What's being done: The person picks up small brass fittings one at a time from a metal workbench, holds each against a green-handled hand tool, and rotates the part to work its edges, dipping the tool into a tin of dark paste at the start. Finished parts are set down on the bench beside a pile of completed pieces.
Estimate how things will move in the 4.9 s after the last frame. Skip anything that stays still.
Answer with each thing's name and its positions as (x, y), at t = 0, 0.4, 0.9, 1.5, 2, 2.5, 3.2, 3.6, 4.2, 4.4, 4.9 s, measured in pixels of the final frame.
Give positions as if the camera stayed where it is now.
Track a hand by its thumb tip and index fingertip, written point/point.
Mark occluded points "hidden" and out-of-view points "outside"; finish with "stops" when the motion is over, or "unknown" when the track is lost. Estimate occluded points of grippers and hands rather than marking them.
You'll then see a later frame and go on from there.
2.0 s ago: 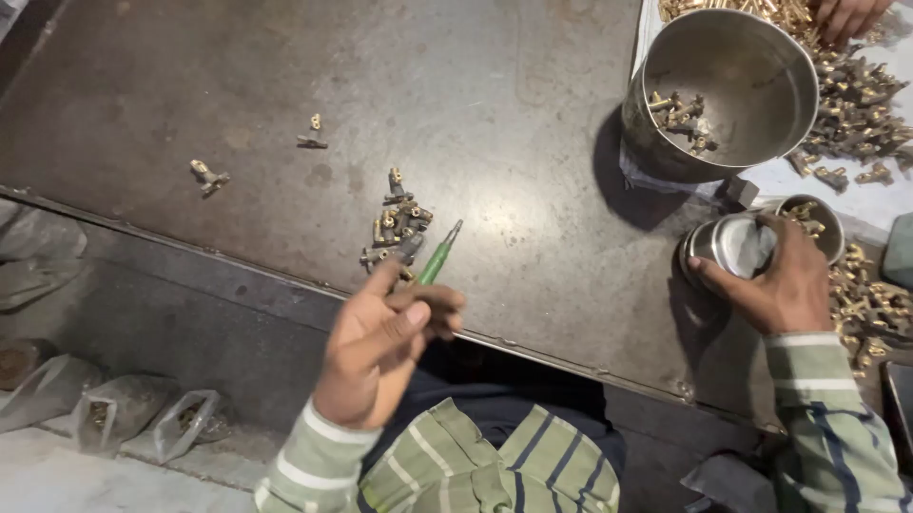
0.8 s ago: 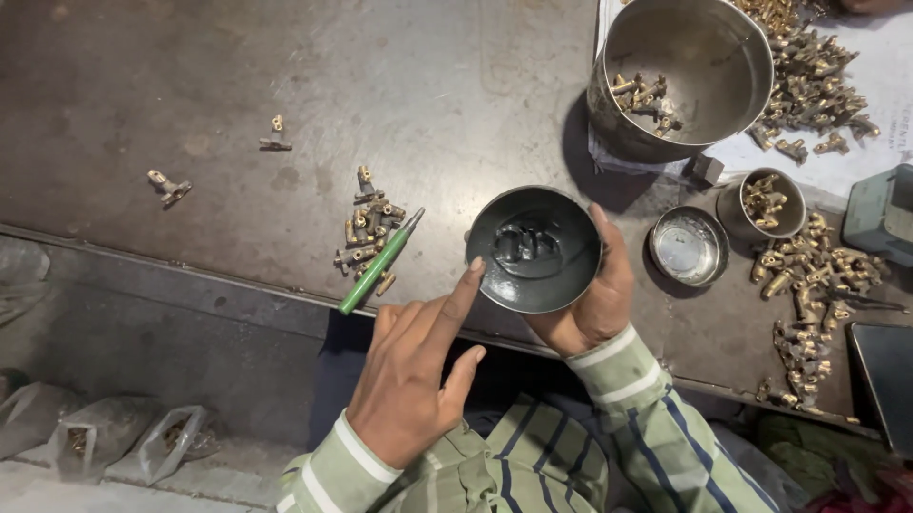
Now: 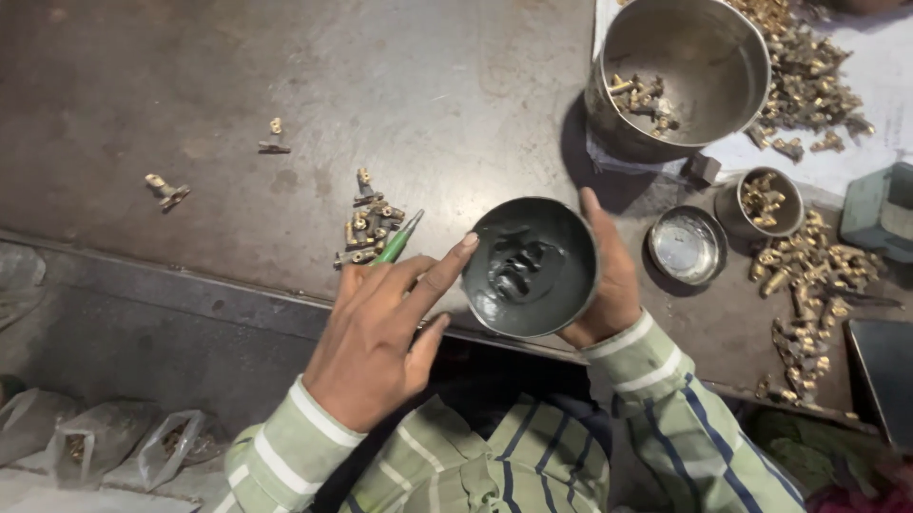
green-handled hand tool: (394, 245) (394, 245) (394, 245) (394, 245) (394, 245) (394, 245) (394, 245) (407, 249) (365, 274) (364, 282) (323, 294)
round steel tin of dark paste: (529, 266) (536, 261) (547, 261) (530, 272) (686, 231) (698, 232) (704, 237) stops
small T-shaped brass fitting: (365, 187) (365, 187) (365, 187) (365, 187) (365, 187) (365, 187) (365, 187) (365, 187) (368, 187) (374, 187) (406, 187)
left hand: (442, 323)/(466, 237) (485, 362)/(496, 270) (593, 423)/(565, 295) (550, 408)/(563, 296) (460, 391)/(474, 296) (422, 351)/(400, 281) (606, 293)/(589, 234) (401, 287)/(355, 235) (364, 290)/(323, 236) (349, 292)/(309, 259) (301, 322)/(261, 301)
right hand: (601, 201)/(530, 209) (599, 205)/(535, 211) (626, 236)/(584, 223) (601, 235)/(534, 219) (713, 204)/(685, 180) (653, 236)/(701, 196) (632, 253)/(630, 246) (515, 260)/(510, 255) (371, 176)/(370, 162) (375, 180)/(376, 169) (378, 226)/(387, 200)

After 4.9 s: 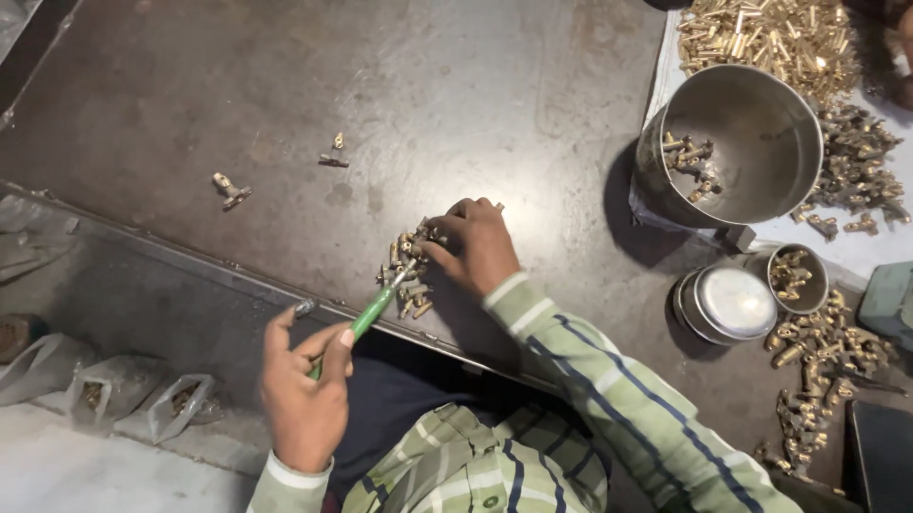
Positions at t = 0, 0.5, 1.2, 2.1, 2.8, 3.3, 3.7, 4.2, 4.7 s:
green-handled hand tool: (371, 312) (430, 287) (475, 314) (405, 379) (395, 379) (491, 316) (519, 324) (618, 365) (639, 388)
small T-shaped brass fitting: (454, 210) (489, 216) stops
small T-shaped brass fitting: (431, 237) (501, 253) (520, 276) (435, 334) hidden hidden hidden hidden hidden
left hand: (347, 335)/(310, 309) (407, 301)/(377, 260) (435, 348)/(454, 308) (384, 398)/(367, 360) (394, 385)/(368, 350) (484, 323)/(441, 267) (534, 334)/(479, 258) (510, 361)/(512, 274) (519, 354)/(544, 282)
right hand: (424, 247)/(435, 223) (509, 242)/(495, 225) (530, 269)/(512, 258) (435, 334)/(417, 325) (492, 296)/(484, 270) (561, 275)/(537, 267) (546, 299)/(518, 278) (603, 309)/(581, 264) (622, 324)/(575, 300)

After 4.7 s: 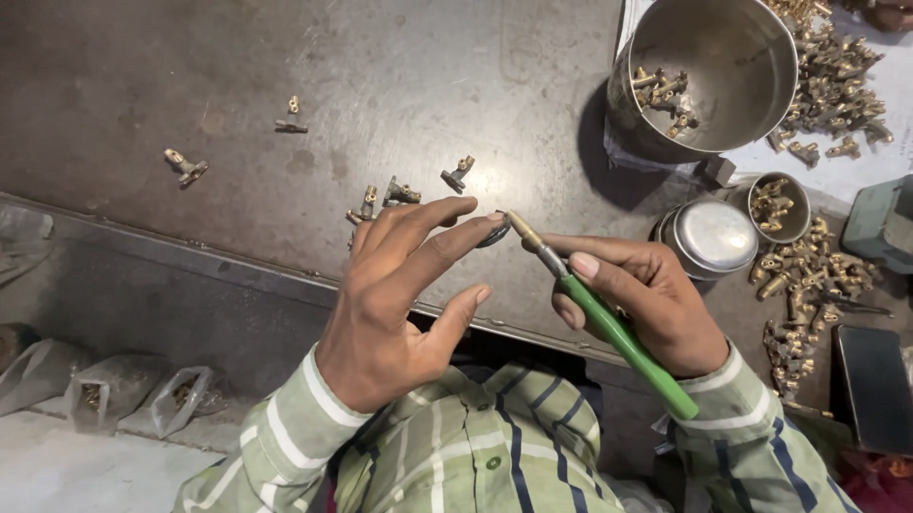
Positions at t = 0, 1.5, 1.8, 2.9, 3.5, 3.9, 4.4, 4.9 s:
green-handled hand tool: (611, 326) (556, 284) (590, 320) (578, 308) (471, 259) (475, 267) (448, 270) (452, 275)
small T-shaped brass fitting: hidden hidden hidden hidden (592, 195) (575, 221) (543, 221) (544, 225)
left hand: (478, 298)/(493, 218) (499, 321)/(447, 196) (507, 313)/(489, 191) (483, 310)/(469, 204) (448, 279)/(433, 243) (440, 279)/(421, 230) (427, 279)/(403, 235) (436, 283)/(411, 243)
right hand: (586, 261)/(539, 244) (567, 220)/(534, 197) (565, 261)/(534, 223) (563, 243)/(515, 221) (631, 166)/(592, 159) (600, 220)/(575, 172) (580, 215)/(550, 191) (581, 208)/(555, 185)

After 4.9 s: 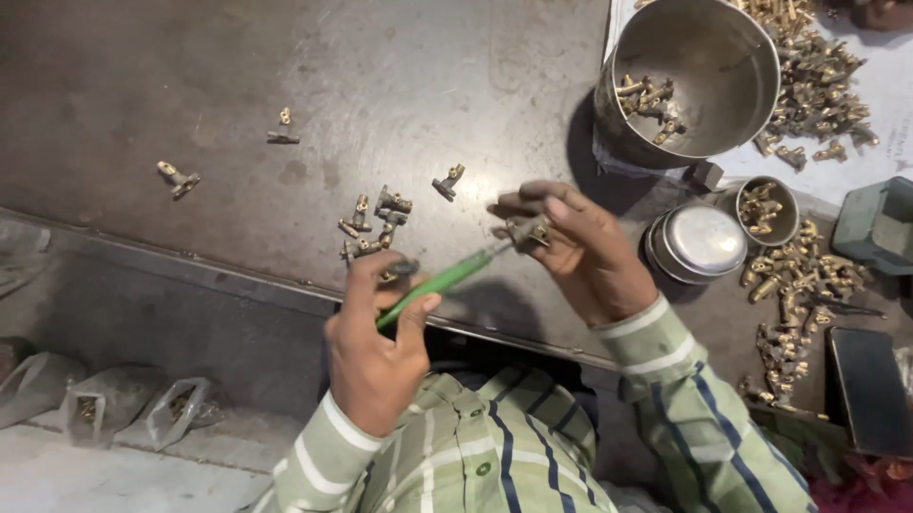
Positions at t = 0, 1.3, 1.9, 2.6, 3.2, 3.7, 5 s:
green-handled hand tool: (439, 284) (446, 281) (465, 290) (474, 288) (464, 278) (446, 267) (473, 273)
small T-shaped brass fitting: (529, 232) (534, 213) (526, 230) (518, 233) (545, 213) (515, 232) (520, 226)
left hand: (424, 291)/(398, 253) (435, 289)/(413, 246) (438, 304)/(428, 262) (467, 288)/(458, 253) (465, 282)/(440, 228) (448, 278)/(426, 246) (463, 280)/(444, 242)
right hand: (565, 216)/(540, 193) (555, 200)/(530, 181) (541, 226)/(524, 216) (542, 218)/(527, 213) (582, 191)/(567, 186) (551, 204)/(515, 208) (542, 224)/(528, 215)

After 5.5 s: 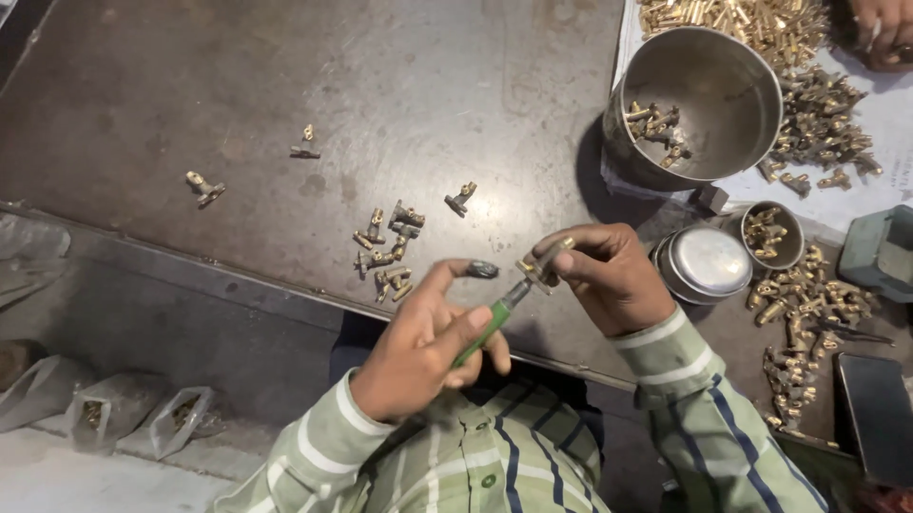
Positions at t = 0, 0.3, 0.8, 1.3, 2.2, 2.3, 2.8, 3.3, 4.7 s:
green-handled hand tool: (486, 325) (473, 336) (473, 292) (482, 281) (451, 292) (499, 266) (418, 288) (351, 308) (432, 307)
small T-shaped brass fitting: (461, 200) (461, 200) (461, 200) (461, 200) (461, 200) (461, 200) (461, 200) (435, 203) (452, 283)
small T-shaped brass fitting: (544, 262) (564, 241) (530, 246) (536, 250) (488, 290) (556, 252) (519, 231) hidden (459, 197)
left hand: (484, 307)/(491, 270) (485, 293)/(511, 264) (481, 301)/(454, 229) (482, 295)/(477, 242) (424, 300)/(429, 252) (513, 291)/(485, 228) (415, 296)/(390, 246) (349, 315)/(320, 280) (429, 321)/(408, 267)
right hand: (562, 252)/(543, 243) (608, 224)/(579, 213) (550, 243)/(533, 240) (554, 248)/(538, 226) (613, 224)/(587, 217) (624, 230)/(595, 233) (520, 223)/(515, 218) (442, 213)/(439, 199) (477, 280)/(452, 263)

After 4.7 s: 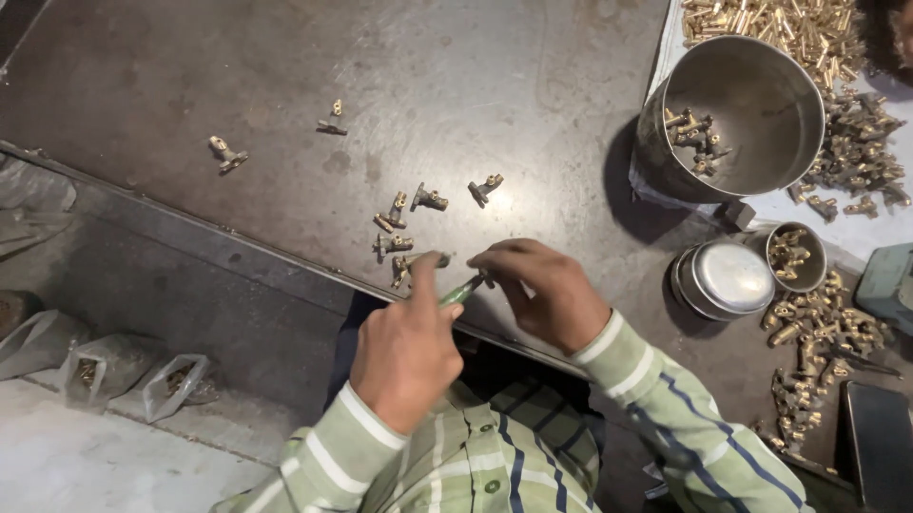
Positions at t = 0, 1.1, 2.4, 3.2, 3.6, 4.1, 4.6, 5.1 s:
green-handled hand tool: (455, 296) (512, 284) (544, 273) (483, 272) (557, 305) (607, 342) (600, 344) (596, 343)
small T-shaped brass fitting: (486, 275) hidden (616, 268) (626, 236) (624, 251) (623, 273) (620, 297) (619, 292)
left hand: (450, 311)/(434, 254) (513, 299)/(466, 240) (553, 322)/(517, 239) (480, 283)/(445, 217) (537, 314)/(482, 213) (478, 309)/(523, 207) (503, 320)/(516, 202) (500, 332)/(524, 227)
right hand: (502, 274)/(479, 254) (524, 293)/(502, 293) (566, 241)/(545, 235) (648, 207)/(610, 193) (573, 257)/(541, 242) (578, 286)/(549, 243) (567, 291)/(543, 249) (559, 293)/(545, 245)

